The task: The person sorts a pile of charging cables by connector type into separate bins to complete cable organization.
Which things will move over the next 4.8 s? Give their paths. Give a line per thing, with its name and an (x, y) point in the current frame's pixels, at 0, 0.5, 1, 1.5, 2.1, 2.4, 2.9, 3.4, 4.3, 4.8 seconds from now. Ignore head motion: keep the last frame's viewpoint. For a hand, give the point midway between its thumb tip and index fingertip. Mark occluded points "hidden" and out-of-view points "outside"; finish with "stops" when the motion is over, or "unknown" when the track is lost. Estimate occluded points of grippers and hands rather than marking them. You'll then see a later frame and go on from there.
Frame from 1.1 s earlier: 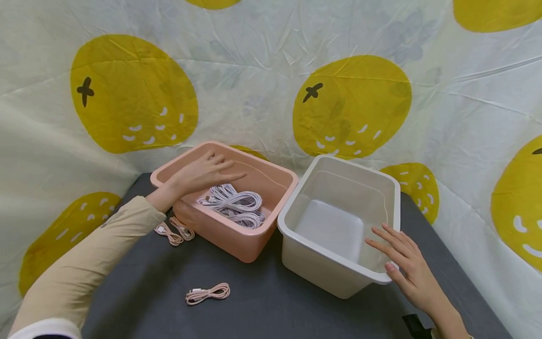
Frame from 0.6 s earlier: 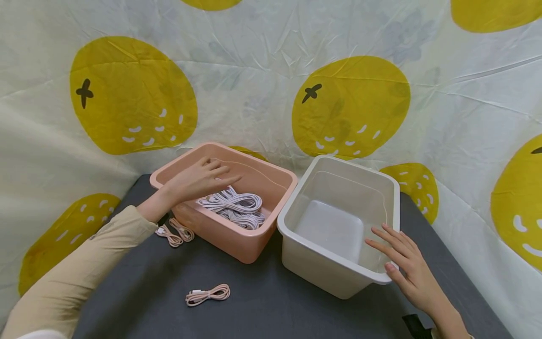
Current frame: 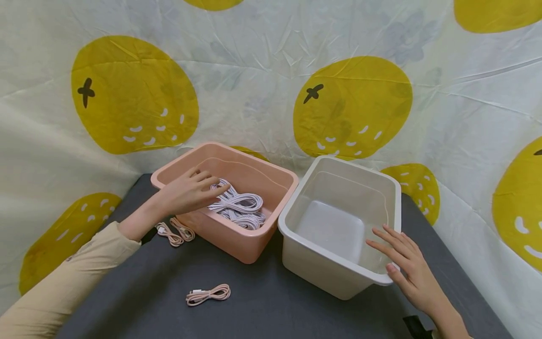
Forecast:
coiled pink charging cable: (208, 295) (208, 295) (208, 295) (208, 295) (208, 295) (208, 295) (214, 293) (215, 291) (217, 273) (220, 266)
left hand: (226, 196) (214, 208) (211, 236) (222, 266) (224, 289) (225, 294) (227, 298) (229, 294) (228, 275) (231, 267)

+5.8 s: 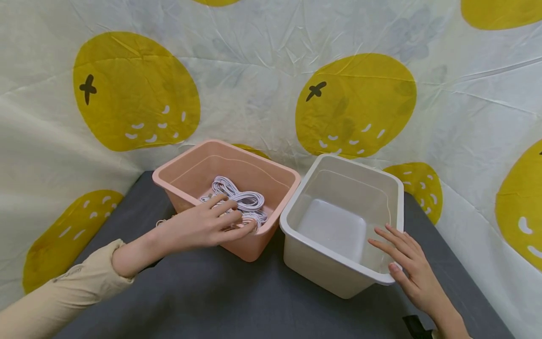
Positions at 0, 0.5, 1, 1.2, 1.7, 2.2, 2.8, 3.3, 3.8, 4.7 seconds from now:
coiled pink charging cable: (241, 225) (269, 206) (305, 194) (317, 191) (342, 188) (362, 226) stops
left hand: (250, 224) (281, 207) (311, 195) (323, 191) (349, 189) (357, 184) (344, 183) (331, 181) (314, 180) (256, 190)

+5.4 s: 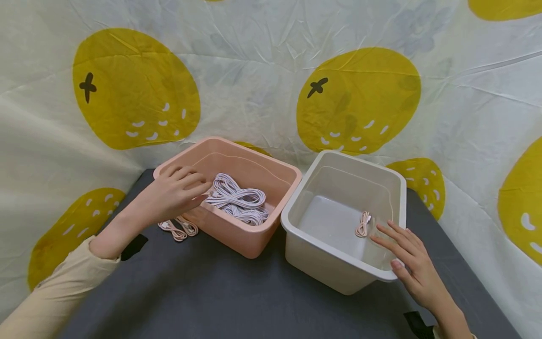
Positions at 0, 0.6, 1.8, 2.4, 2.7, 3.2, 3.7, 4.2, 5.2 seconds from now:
left hand: (213, 192) (171, 195) (178, 225) (179, 230) (179, 232) (180, 233) (179, 233) (171, 230) (173, 219)

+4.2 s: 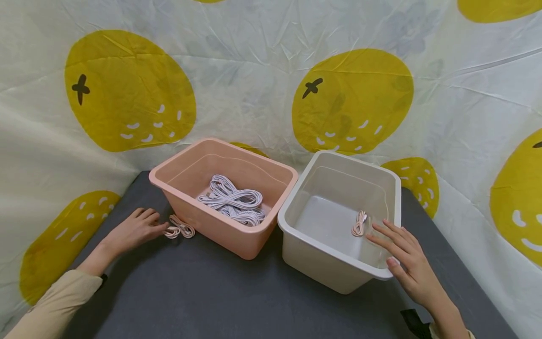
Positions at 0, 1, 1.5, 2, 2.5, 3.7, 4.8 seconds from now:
coiled pink charging cable: (168, 230) (173, 223) (182, 219) (194, 215) (222, 206) (295, 195) (338, 188)
left hand: (168, 232) (170, 220) (178, 215) (192, 208) (223, 196) (297, 183) (340, 177)

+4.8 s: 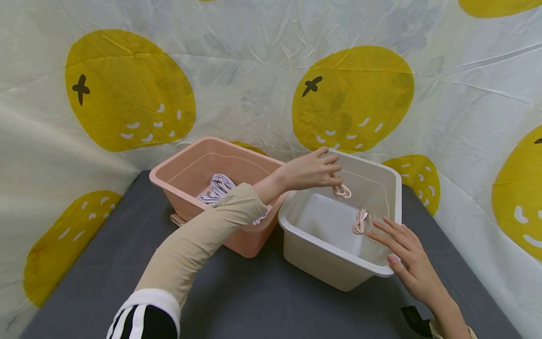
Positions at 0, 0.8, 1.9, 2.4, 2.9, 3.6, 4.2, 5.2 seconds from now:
coiled pink charging cable: (338, 186) (339, 230) stops
left hand: (341, 176) (340, 177) (307, 185) (282, 184) (252, 197) (215, 209) (182, 216) (187, 232)

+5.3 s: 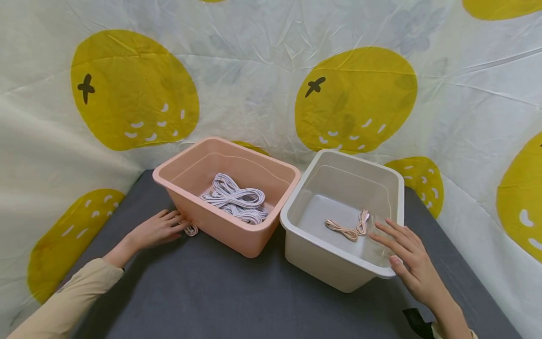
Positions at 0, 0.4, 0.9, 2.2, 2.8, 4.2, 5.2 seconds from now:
coiled pink charging cable: (188, 227) (188, 227) (187, 233) (185, 232) (174, 223) (251, 177) (325, 186)
left hand: (189, 232) (190, 234) (194, 237) (191, 235) (182, 226) (260, 179) (335, 190)
right hand: (386, 246) (386, 246) (385, 246) (393, 235) (395, 232) stops

